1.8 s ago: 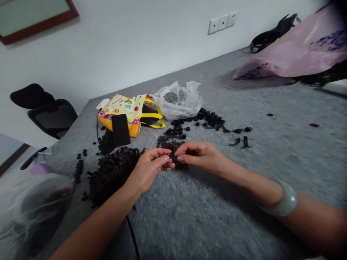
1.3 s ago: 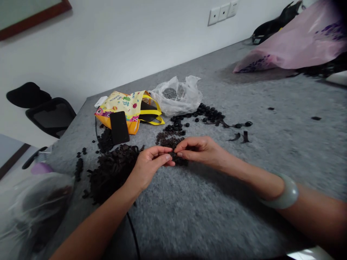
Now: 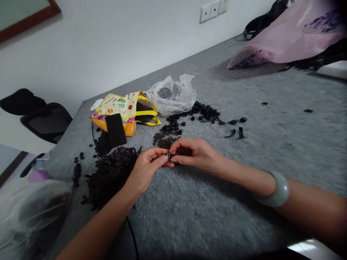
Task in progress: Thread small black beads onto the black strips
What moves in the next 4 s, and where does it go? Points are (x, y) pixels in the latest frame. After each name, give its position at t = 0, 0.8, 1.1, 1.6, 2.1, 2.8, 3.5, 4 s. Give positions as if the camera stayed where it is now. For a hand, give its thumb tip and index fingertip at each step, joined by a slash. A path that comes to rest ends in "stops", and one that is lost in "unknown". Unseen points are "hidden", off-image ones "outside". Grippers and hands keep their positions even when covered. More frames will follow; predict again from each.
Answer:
left hand: (170, 156)/(170, 153) (171, 156)/(170, 158) (166, 157)/(165, 159) (166, 154)/(164, 150) (167, 156)/(165, 157) (167, 160)/(160, 157) (169, 160)/(164, 156) (169, 159)/(163, 155)
right hand: (171, 159)/(172, 156) (172, 159)/(167, 157) (173, 158)/(169, 156) (168, 154)/(166, 154) (169, 155)/(168, 158) (166, 159)/(165, 157) (171, 164)/(168, 162) (171, 165)/(168, 161)

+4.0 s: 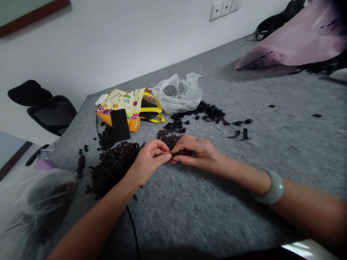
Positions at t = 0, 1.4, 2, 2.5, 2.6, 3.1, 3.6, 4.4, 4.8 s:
short black strip: (175, 154) (171, 154) (174, 152) (173, 153) (173, 154) (172, 153) (170, 148) (171, 155) (173, 154)
left hand: (173, 154)/(167, 151) (170, 157)/(170, 159) (172, 153)/(169, 154) (171, 155)/(166, 156) (171, 155)/(164, 156) (171, 156)/(162, 157) (164, 148)/(162, 149) (169, 157)/(170, 160) (169, 158)/(169, 159)
right hand: (175, 160)/(172, 156) (176, 160)/(171, 156) (177, 158)/(171, 152) (175, 158)/(171, 155) (175, 159)/(172, 156) (176, 158)/(171, 154) (175, 150)/(175, 149) (174, 158)/(175, 155) (175, 159)/(174, 158)

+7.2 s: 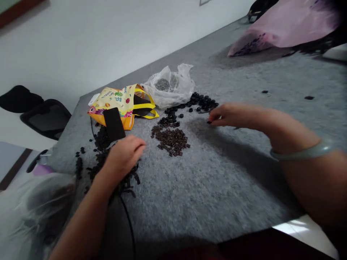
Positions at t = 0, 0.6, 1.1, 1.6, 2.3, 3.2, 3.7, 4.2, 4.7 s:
short black strip: hidden (158, 143) (166, 148) (169, 150) (168, 150) (164, 143) (163, 143) (163, 147) (162, 150)
small black bead: hidden (177, 140) (171, 148) (171, 150) (168, 151) (165, 142) (164, 143) (164, 147) (163, 150)
left hand: (141, 147)/(144, 148) (158, 143)/(158, 144) (165, 147)/(164, 146) (169, 150)/(166, 148) (167, 150)/(163, 152) (160, 146)/(159, 140) (160, 144)/(160, 143) (164, 150)/(157, 148) (163, 152)/(158, 149)
right hand: (208, 127)/(208, 128) (176, 143)/(178, 142) (170, 150)/(173, 150) (173, 151)/(175, 151) (168, 156)/(169, 151) (167, 144)/(165, 142) (165, 144)/(164, 144) (164, 148)/(163, 148) (163, 151)/(163, 149)

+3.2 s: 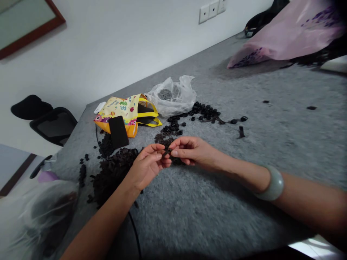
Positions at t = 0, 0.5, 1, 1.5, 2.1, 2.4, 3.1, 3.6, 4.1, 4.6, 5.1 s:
short black strip: (168, 152) (167, 152) (167, 156) (166, 159) (170, 160) (171, 158) (168, 156) (170, 157) (169, 157) (167, 157) (166, 155)
small black bead: (169, 151) (168, 152) (168, 156) (167, 159) (169, 160) hidden hidden hidden (169, 157) (168, 157) (167, 155)
left hand: (163, 154)/(163, 148) (164, 153)/(164, 152) (167, 159)/(161, 157) (167, 161)/(161, 157) (170, 159)/(165, 157) (170, 159)/(164, 160) (163, 156)/(163, 160) (168, 158)/(164, 160) (168, 159)/(159, 162) (167, 159)/(159, 161) (164, 154)/(160, 156)
right hand: (170, 153)/(169, 151) (168, 153)/(168, 153) (168, 157)/(167, 156) (167, 160)/(166, 158) (171, 163)/(170, 161) (171, 163)/(169, 160) (171, 160)/(169, 157) (170, 162)/(166, 158) (170, 161)/(167, 160) (171, 161)/(166, 159) (168, 156)/(166, 154)

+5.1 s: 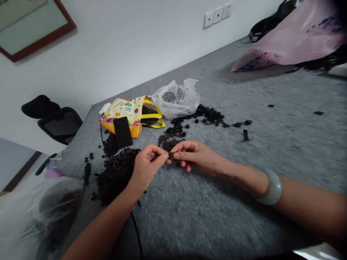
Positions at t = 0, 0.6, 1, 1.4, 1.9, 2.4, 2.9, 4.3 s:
short black strip: hidden hidden hidden hidden hidden hidden (161, 156) (172, 157)
left hand: (168, 154)/(164, 157) (167, 154)/(164, 150) (170, 157)/(169, 156) (168, 155)/(168, 155) (173, 160)/(169, 157) (172, 158)/(171, 157) (157, 157)/(156, 155) (165, 158)/(169, 158)
right hand: (172, 156)/(170, 155) (171, 156)/(170, 155) (171, 159)/(173, 153) (170, 159)/(172, 157) (171, 159)/(175, 159) (174, 159)/(177, 160) (193, 148)/(193, 147) (190, 149)/(184, 145)

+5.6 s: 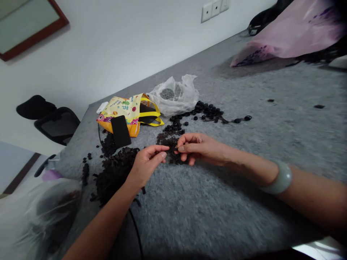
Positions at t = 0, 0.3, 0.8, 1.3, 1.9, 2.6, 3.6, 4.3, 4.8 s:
short black strip: (169, 151) (172, 152) (171, 152) (172, 153) (172, 153) (172, 154) (170, 152) (176, 158) hidden
small black bead: (177, 149) (175, 151) (174, 151) (175, 151) (174, 152) (172, 155) (172, 152) (177, 158) hidden
left hand: (166, 154)/(169, 149) (171, 156)/(171, 150) (170, 155)/(169, 150) (170, 154)/(168, 150) (171, 155)/(168, 151) (173, 158)/(169, 154) (167, 157)/(167, 151) (169, 157)/(168, 157) unknown
right hand: (177, 150)/(179, 149) (174, 152)/(177, 151) (174, 152)/(176, 152) (174, 152)/(178, 153) (173, 152)/(179, 151) (172, 158)/(172, 154) (173, 156)/(172, 152) (173, 159)/(173, 155) unknown

